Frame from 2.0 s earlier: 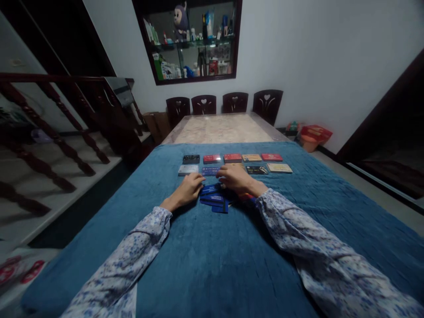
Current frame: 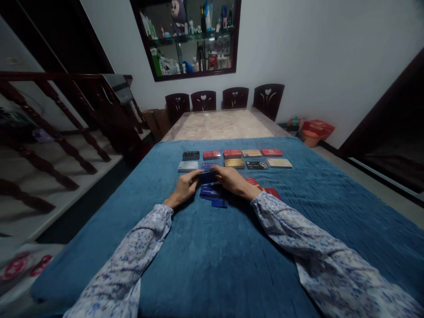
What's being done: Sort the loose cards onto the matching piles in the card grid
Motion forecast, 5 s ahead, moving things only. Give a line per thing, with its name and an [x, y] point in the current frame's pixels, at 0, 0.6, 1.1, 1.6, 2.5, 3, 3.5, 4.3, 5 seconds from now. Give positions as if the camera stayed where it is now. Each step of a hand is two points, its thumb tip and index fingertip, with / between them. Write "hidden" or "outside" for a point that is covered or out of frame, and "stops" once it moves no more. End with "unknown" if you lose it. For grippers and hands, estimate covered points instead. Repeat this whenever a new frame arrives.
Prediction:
blue card with light blue print: [207, 178] [207, 178] [207, 179] [208, 179] [210, 166] stops
left hand: [198, 179]/[203, 173] [200, 187]/[206, 172] [201, 187]/[207, 171] [202, 186]/[207, 173] [201, 172]/[207, 167] [200, 170]/[206, 167] [200, 171]/[205, 170] [199, 171]/[205, 169] [202, 173]/[207, 172]
right hand: [217, 177]/[208, 172] [217, 178]/[206, 172] [215, 185]/[206, 174] [217, 184]/[209, 175] [219, 171]/[216, 166] [219, 171]/[216, 166] [220, 170]/[215, 166] stops

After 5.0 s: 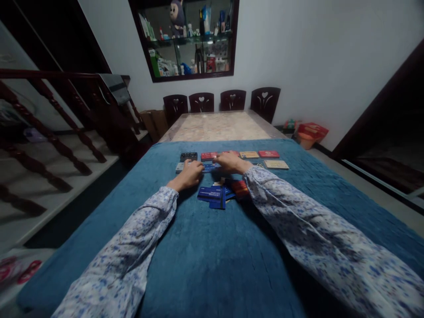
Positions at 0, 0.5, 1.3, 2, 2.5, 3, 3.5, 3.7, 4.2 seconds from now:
dark blue card with white lettering: [210, 193] [210, 193] [208, 193] [207, 194] [206, 189] [205, 185] stops
left hand: [200, 175]/[205, 174] [199, 184]/[204, 181] [201, 200]/[207, 191] [200, 200]/[207, 196] [195, 190]/[203, 191] [195, 189]/[204, 180] [195, 190]/[206, 178] [196, 190]/[207, 176] [199, 193]/[206, 177]
right hand: [219, 169]/[213, 166] [226, 175]/[220, 172] [214, 203]/[214, 193] [219, 199]/[214, 196] [218, 188]/[212, 191] [219, 186]/[208, 180] [219, 184]/[208, 180] [219, 186]/[208, 181] [217, 190]/[208, 179]

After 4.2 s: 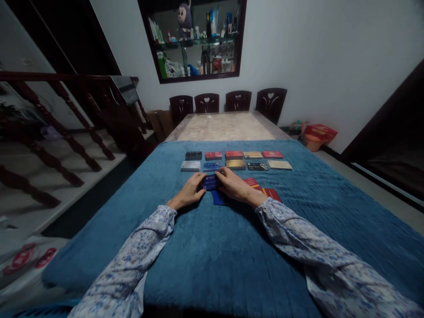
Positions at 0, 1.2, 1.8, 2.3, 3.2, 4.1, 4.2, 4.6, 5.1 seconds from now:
dark blue card with white lettering: [211, 182] [212, 178] [212, 170] [212, 166] stops
left hand: [203, 190]/[210, 175] [205, 184]/[210, 174] [206, 175]/[209, 169] [206, 172]/[207, 168] [204, 171]/[207, 171] [203, 173]/[207, 171] [203, 174]/[207, 171] [206, 180]/[209, 177] [210, 189]/[214, 186]
right hand: [220, 187]/[212, 177] [220, 183]/[217, 177] [221, 175]/[218, 169] [221, 171]/[218, 167] [221, 170]/[217, 168] [221, 170]/[216, 167] [221, 169]/[215, 166] [223, 169]/[216, 168] [229, 179]/[220, 180]

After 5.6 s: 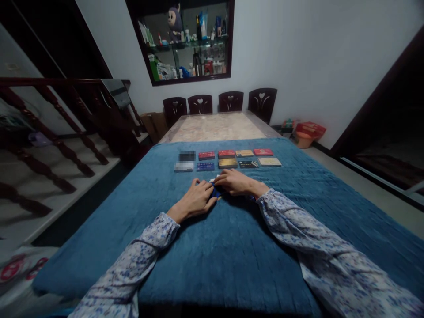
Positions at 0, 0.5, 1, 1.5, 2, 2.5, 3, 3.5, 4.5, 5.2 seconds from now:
blue card with black stripe: [215, 193] [213, 193] [212, 192] [211, 189] [209, 186] [209, 185] [208, 186] [208, 185] [204, 167] [205, 165]
left hand: [216, 199]/[216, 194] [215, 202]/[213, 196] [207, 199]/[211, 198] [201, 192]/[207, 192] [198, 189]/[208, 181] [198, 191]/[208, 179] [202, 194]/[209, 180] [203, 193]/[208, 181] [197, 173]/[201, 168] [196, 172]/[201, 170]
right hand: [223, 188]/[213, 188] [224, 189]/[217, 190] [223, 196]/[213, 190] [218, 185]/[213, 187] [220, 185]/[209, 179] [222, 187]/[206, 179] [219, 190]/[208, 180] [217, 191]/[210, 182] [212, 171]/[210, 167] [213, 170]/[210, 167]

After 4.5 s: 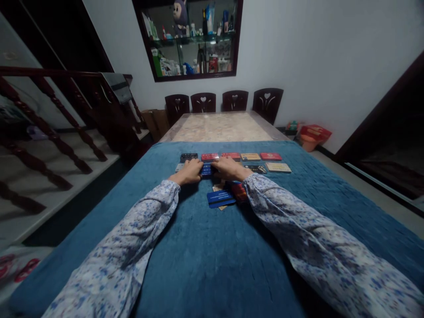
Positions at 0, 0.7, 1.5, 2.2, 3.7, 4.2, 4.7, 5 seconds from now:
left hand: [199, 176]/[203, 171] [198, 175]/[203, 173] [199, 176]/[206, 171] [208, 196]/[217, 189] [212, 201]/[218, 198] [209, 197]/[220, 188] [207, 198]/[221, 183] [208, 197]/[220, 181]
right hand: [215, 175]/[213, 170] [216, 174]/[213, 170] [216, 173]/[212, 169] [226, 184]/[222, 181] [231, 197]/[227, 197] [234, 192]/[226, 188] [235, 194]/[222, 184] [234, 195]/[221, 182]

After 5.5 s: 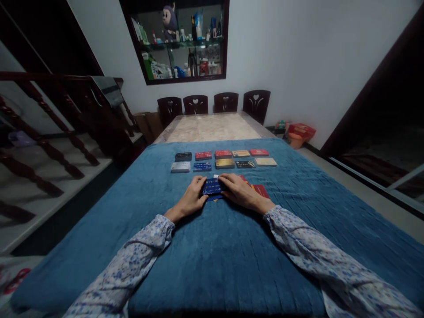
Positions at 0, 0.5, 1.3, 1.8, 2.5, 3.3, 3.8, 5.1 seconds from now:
bright blue card with white text: [212, 186] [210, 186] [201, 170] [200, 165] stops
left hand: [206, 194]/[210, 178] [206, 193]/[210, 181] [194, 176]/[199, 169] [194, 172]/[198, 167] unknown
right hand: [223, 191]/[214, 179] [221, 190]/[211, 181] [210, 175]/[207, 168] [210, 169]/[207, 166] [211, 171]/[206, 167] [210, 170]/[205, 166] [209, 167]/[206, 166] [222, 198]/[218, 192]

